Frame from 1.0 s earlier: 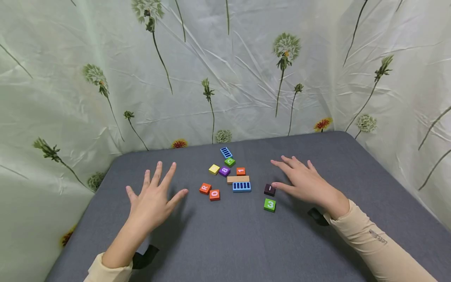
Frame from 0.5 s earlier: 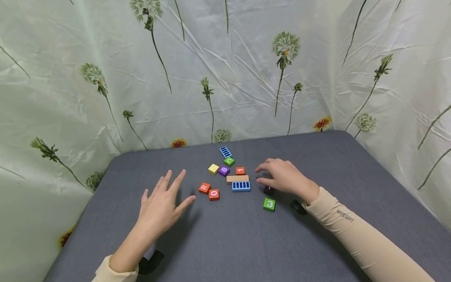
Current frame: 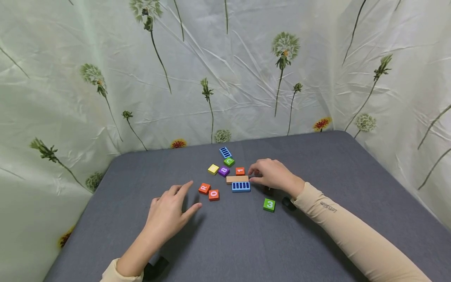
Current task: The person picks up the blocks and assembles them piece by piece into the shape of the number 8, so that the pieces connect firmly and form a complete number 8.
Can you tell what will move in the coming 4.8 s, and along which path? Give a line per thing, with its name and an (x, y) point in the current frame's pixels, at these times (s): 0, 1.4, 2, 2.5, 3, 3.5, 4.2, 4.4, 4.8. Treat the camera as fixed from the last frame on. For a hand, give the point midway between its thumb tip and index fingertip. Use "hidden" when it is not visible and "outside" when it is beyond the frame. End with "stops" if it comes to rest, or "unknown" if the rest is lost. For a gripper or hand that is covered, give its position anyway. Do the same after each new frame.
long plain wooden block: (237, 179) (237, 179) (241, 177) (244, 183) (244, 195) (242, 205) (242, 210) stops
left hand: (193, 194) (196, 195) (200, 190) (201, 190) (202, 189) (202, 190) (201, 190) stops
right hand: (248, 181) (245, 180) (249, 178) (254, 184) (255, 196) (253, 205) (253, 212) stops

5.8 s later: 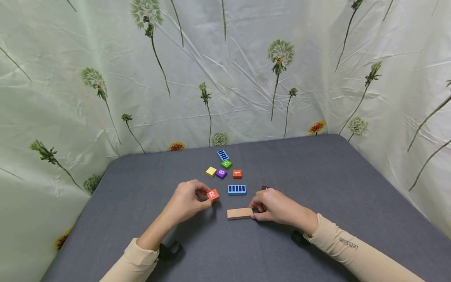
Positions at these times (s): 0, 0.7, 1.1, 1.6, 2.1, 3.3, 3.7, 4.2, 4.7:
red letter R tile: (213, 195) (220, 205) stops
left hand: (207, 200) (214, 210) stops
right hand: (251, 215) (250, 215) (250, 215) (250, 215) (250, 215) (263, 203) (266, 206) stops

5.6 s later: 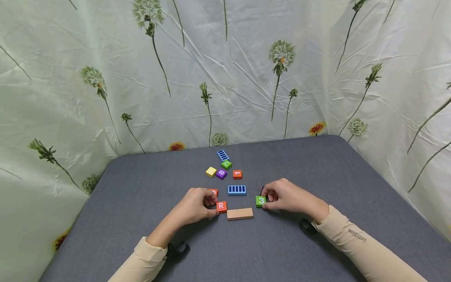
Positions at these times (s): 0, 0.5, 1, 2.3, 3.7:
left hand: (214, 211) (215, 211) (215, 211) (215, 211) (206, 194)

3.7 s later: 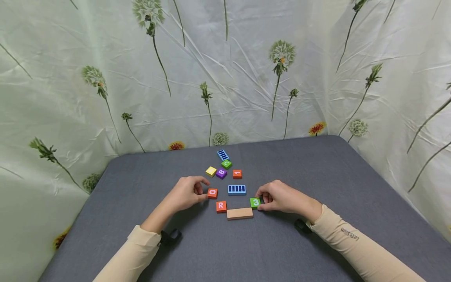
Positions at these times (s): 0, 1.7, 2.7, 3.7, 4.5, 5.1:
red number 0 tile: (213, 193) (200, 201) (202, 201) (218, 224) (222, 224) (223, 225)
left hand: (206, 193) (195, 203) (194, 207) (212, 229) (216, 229) (217, 229)

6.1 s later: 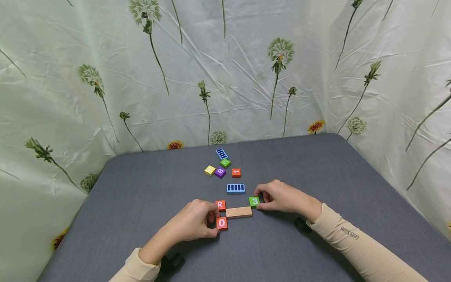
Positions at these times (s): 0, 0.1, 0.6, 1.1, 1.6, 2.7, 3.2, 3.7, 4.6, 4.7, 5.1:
right hand: (255, 205) (255, 205) (254, 205) (257, 194) (249, 177) (236, 174) (235, 175) (234, 173) (236, 177) stops

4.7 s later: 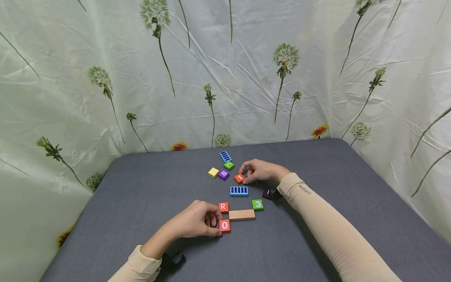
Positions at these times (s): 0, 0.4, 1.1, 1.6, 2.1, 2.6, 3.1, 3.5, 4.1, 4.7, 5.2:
red number 1 tile: (240, 179) (241, 178) (247, 180) (248, 187) (251, 197) (255, 211) (261, 222) stops
right hand: (240, 180) (241, 179) (248, 183) (251, 192) (254, 201) (259, 216) (264, 227) stops

